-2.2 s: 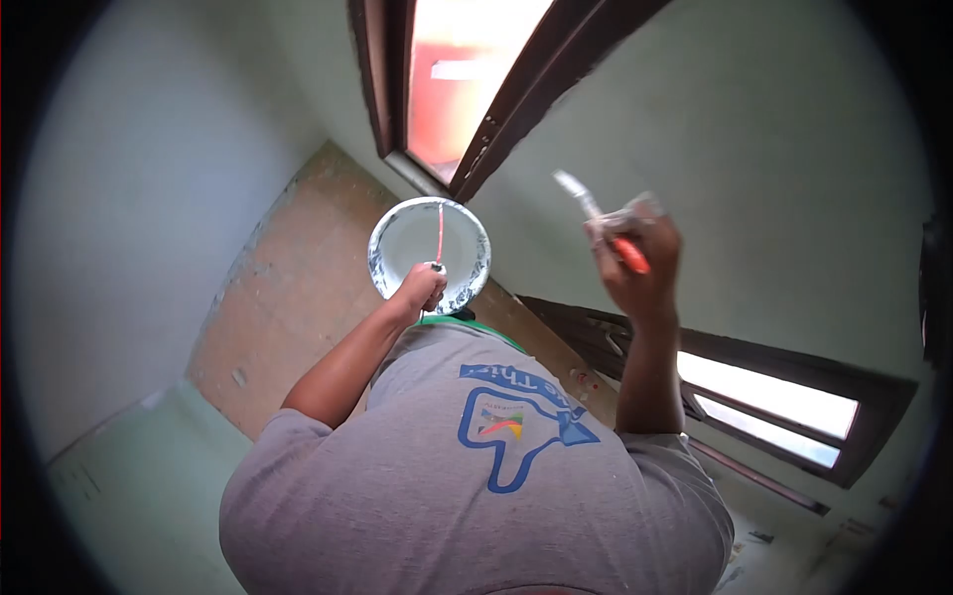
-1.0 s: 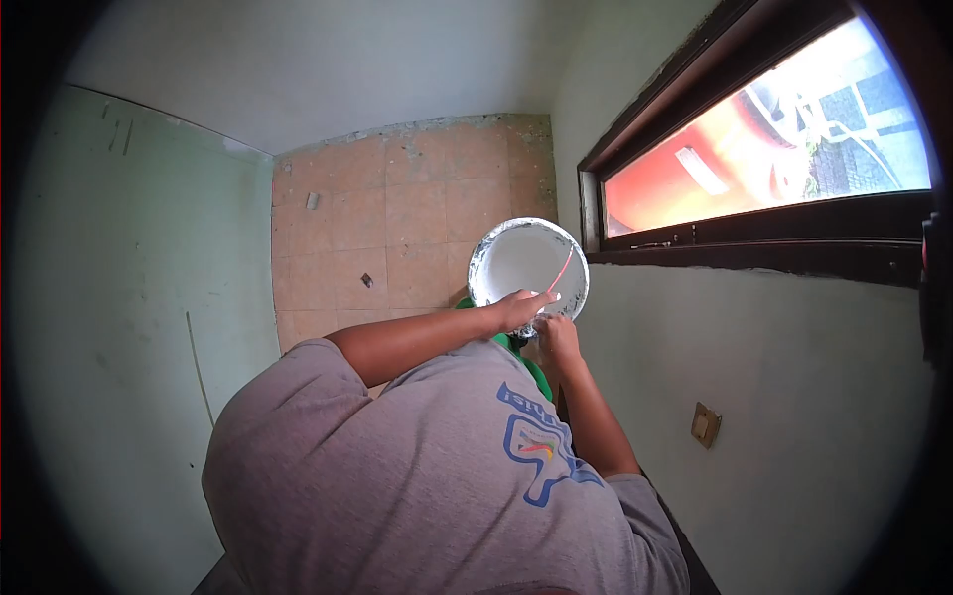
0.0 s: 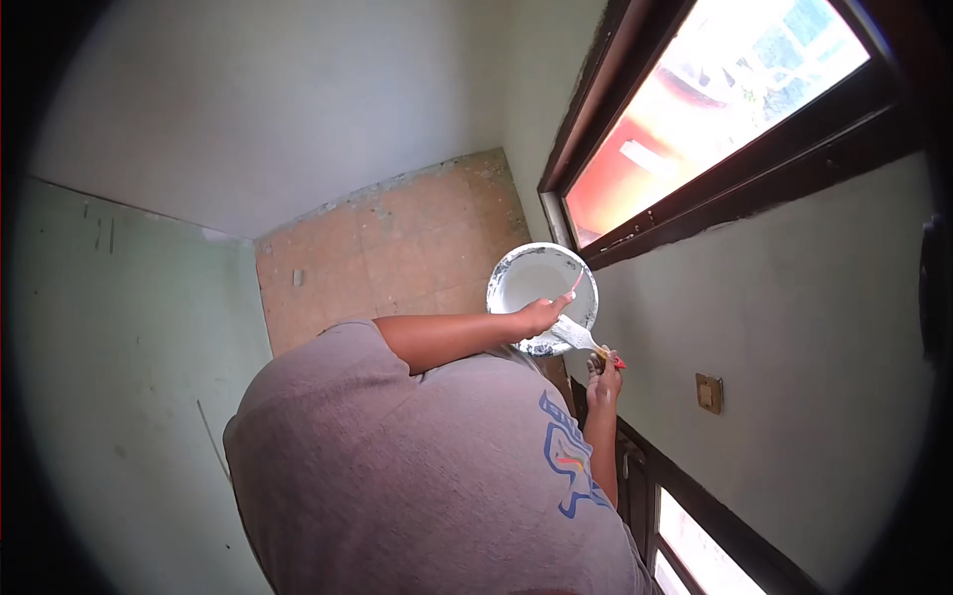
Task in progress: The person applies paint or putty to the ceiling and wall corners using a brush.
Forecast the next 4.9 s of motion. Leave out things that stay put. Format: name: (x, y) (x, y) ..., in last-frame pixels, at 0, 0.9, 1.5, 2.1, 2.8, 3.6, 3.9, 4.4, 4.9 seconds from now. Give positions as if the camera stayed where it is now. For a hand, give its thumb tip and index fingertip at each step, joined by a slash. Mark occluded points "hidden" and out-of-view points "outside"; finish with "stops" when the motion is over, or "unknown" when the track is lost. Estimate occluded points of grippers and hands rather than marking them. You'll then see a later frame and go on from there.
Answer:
white paint bucket: (542, 296) (557, 311) (565, 312) stops
paintbrush with orange-red handle: (590, 344) (640, 368) (757, 382) (905, 358) (756, 305) (705, 328) (798, 348) (828, 355) (751, 351)
left hand: (572, 292)/(552, 325) (572, 328)/(561, 335) (575, 327)/(563, 330) unknown
right hand: (615, 350)/(604, 346) (663, 387)/(659, 381) (770, 407)/(769, 399) (892, 372)/(907, 372) (750, 319)/(753, 312) (678, 348)/(677, 340) (788, 366)/(795, 358) (795, 379)/(800, 372) (738, 370)/(742, 357)

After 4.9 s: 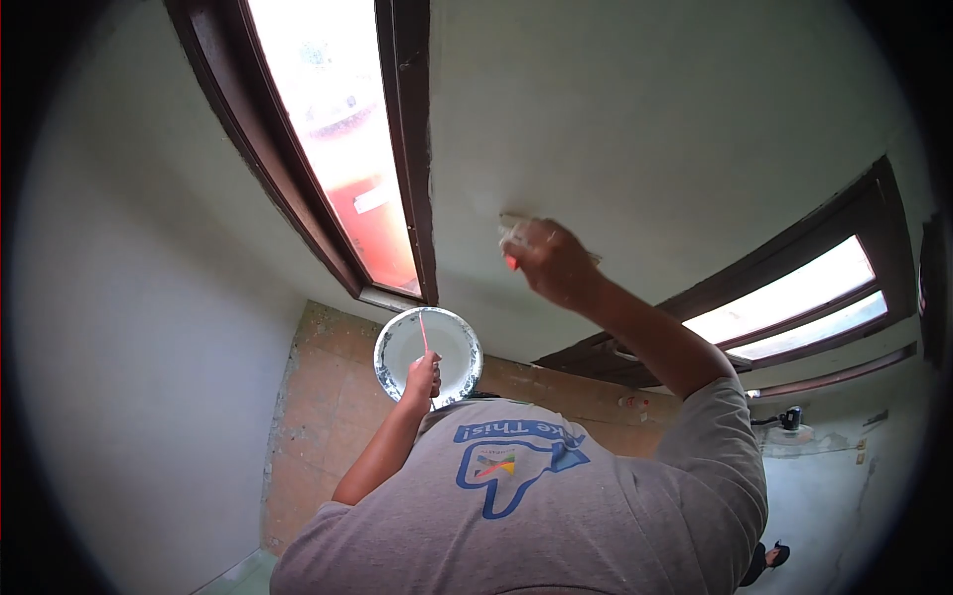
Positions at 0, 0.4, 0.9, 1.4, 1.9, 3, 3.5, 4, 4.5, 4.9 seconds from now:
white paint bucket: (427, 355) (428, 355) (428, 356) (420, 353) (418, 341) (413, 336) (420, 337) (414, 350) stops
paintbrush with orange-red handle: (511, 238) (613, 157) (501, 287) (474, 116) (465, 261) (450, 331) (499, 278) (490, 186) (498, 174) (509, 156)
right hand: (521, 255)/(509, 249) (605, 190)/(607, 198) (505, 311)/(496, 305) (477, 144)/(463, 130) (474, 280)/(468, 278) (456, 329)/(457, 329) (518, 292)/(510, 283) (508, 197)/(508, 206) (514, 194)/(516, 201) (527, 180)/(529, 188)

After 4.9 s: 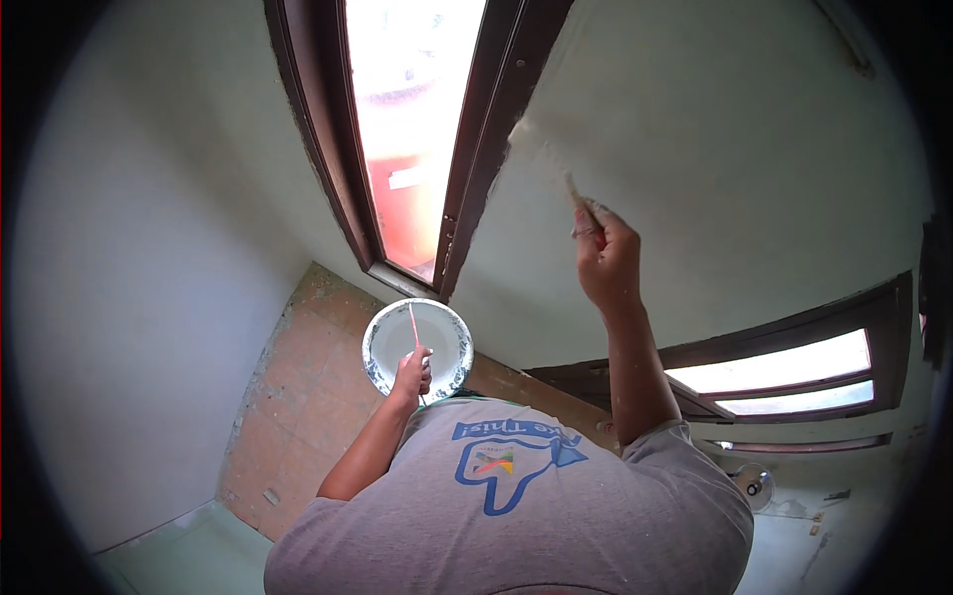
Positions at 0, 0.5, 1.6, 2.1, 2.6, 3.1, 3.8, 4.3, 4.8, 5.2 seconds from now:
white paint bucket: (417, 350) (417, 352) (422, 353) (424, 350) (426, 351) (427, 353) (443, 369) (455, 354) (434, 349) (433, 350)
paintbrush with orange-red handle: (567, 180) (545, 240) (511, 217) (536, 210) (557, 187) (547, 257) (577, 283) (504, 376) (477, 368) (458, 363)
left hand: (429, 351)/(420, 364) (428, 354)/(419, 366) (431, 353)/(420, 365) (429, 353)/(420, 367) (430, 352)/(421, 367) (433, 353)/(421, 368) (444, 343)/(428, 363) (421, 328)/(442, 357) (431, 356)/(432, 370) (429, 357)/(430, 368)
right hand: (581, 212)/(580, 220) (561, 257)/(561, 257) (504, 234)/(498, 233) (544, 201)/(524, 211) (540, 207)/(542, 202) (548, 253)/(534, 261) (563, 307)/(562, 305) (515, 381)/(513, 384) (458, 366)/(458, 363) (466, 371)/(471, 370)

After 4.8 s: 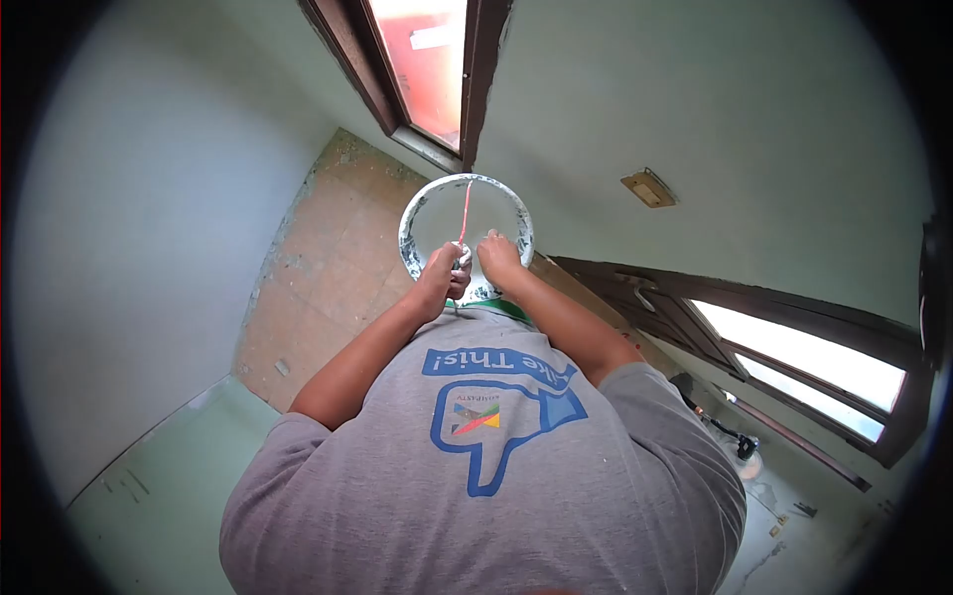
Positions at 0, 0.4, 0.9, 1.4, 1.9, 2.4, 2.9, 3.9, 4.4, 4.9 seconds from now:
white paint bucket: (466, 239) (465, 240) (475, 247) (485, 256) (481, 256) (480, 258) (476, 257) (511, 260) (520, 252) (515, 249)
paintbrush with orange-red handle: (512, 263) (490, 253) (530, 271) (521, 277) (522, 276) (520, 270) (518, 272) (546, 282) (556, 280) (549, 275)
left hand: (461, 248)/(461, 265) (458, 248)/(458, 262) (474, 236)/(460, 252) (482, 239)/(464, 253) (477, 238)/(457, 254) (474, 243)/(454, 260) (472, 246)/(455, 260) (498, 251)/(489, 265) (508, 243)/(497, 258) (501, 241)/(494, 255)
right hand: (490, 255)/(489, 252) (498, 264)/(504, 263) (538, 286)/(534, 286) (532, 290)/(530, 285) (528, 288)/(530, 284) (526, 281)/(526, 280) (529, 279)/(526, 281) (555, 292)/(553, 294) (565, 290)/(565, 290) (559, 282)/(559, 283)

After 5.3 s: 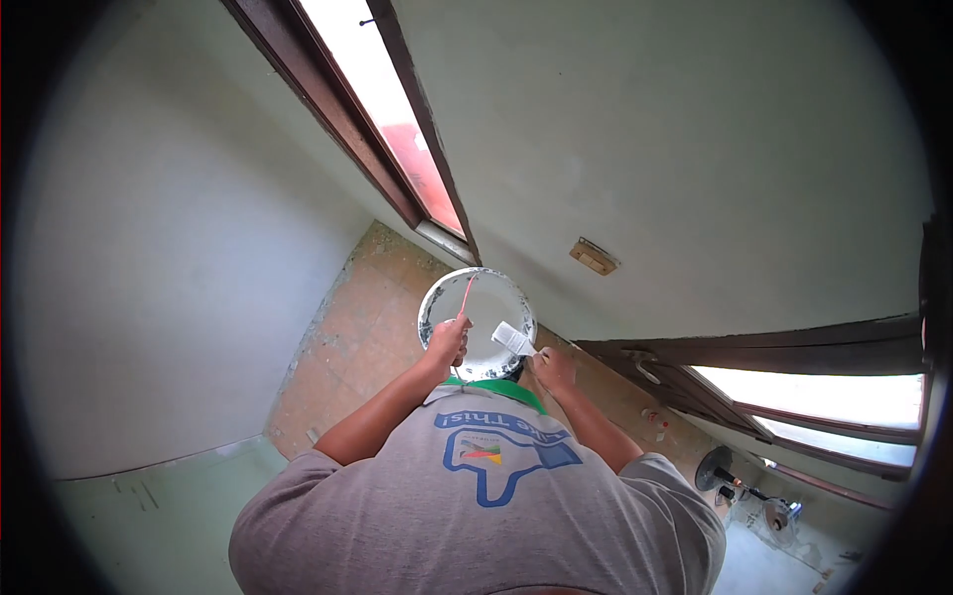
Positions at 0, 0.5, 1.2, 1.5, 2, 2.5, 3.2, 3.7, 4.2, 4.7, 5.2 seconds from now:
white paint bucket: (476, 324) (477, 329) (472, 333) (473, 336) (459, 335) (442, 331) stops
paintbrush with orange-red handle: (529, 350) (525, 354) (524, 357) (523, 359) (516, 357) (505, 356) (501, 118) outside outside (544, 205) (657, 23)
left hand: (470, 321)/(461, 332) (472, 326)/(460, 337) (465, 327)/(457, 338) (465, 329)/(455, 339) (458, 330)/(447, 339) (446, 325)/(437, 333) (436, 310)/(425, 319) stops
right hand: (535, 354)/(540, 356) (532, 358)/(537, 362) (528, 359)/(536, 363) (527, 362)/(536, 366) (519, 359)/(530, 365) (509, 361)/(518, 367) (476, 188)/(496, 162) outside outside (521, 234)/(535, 222) (610, 93)/(649, 53)

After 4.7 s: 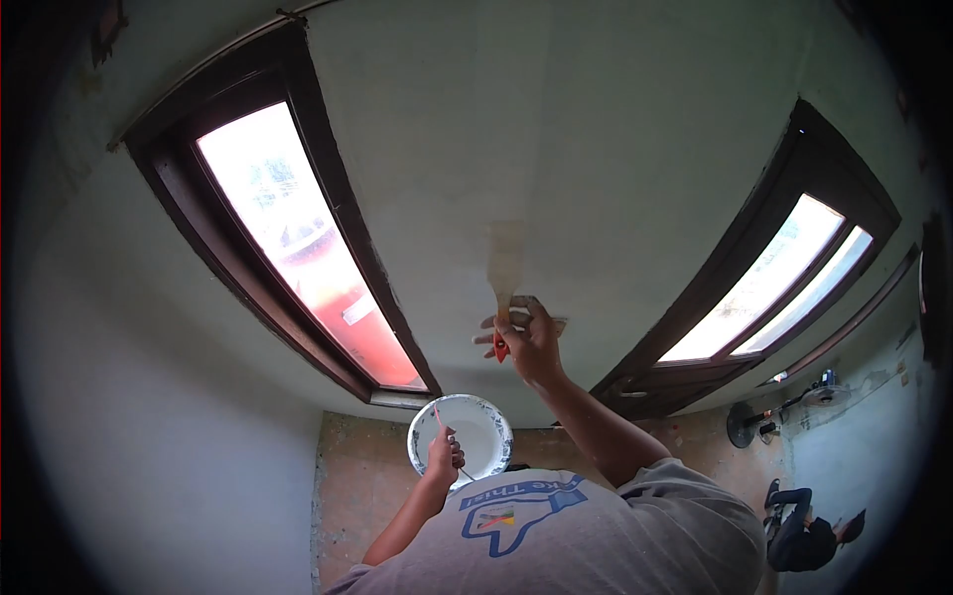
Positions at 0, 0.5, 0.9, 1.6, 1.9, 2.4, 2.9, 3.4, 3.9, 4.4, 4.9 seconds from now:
paintbrush with orange-red handle: (503, 293) (544, 176) (533, 101) (505, 358) (507, 342) (529, 298) (512, 219) (543, 117) (475, 71) (481, 265) (474, 318)
right hand: (500, 317)/(502, 307) (540, 210)/(543, 187) (531, 135)/(532, 119) (505, 375)/(506, 369) (526, 360)/(524, 358) (535, 302)/(539, 291) (519, 229)/(520, 215) (543, 158)/(528, 147) (477, 110)/(466, 105) (495, 308)/(482, 303) (486, 329)/(477, 321)

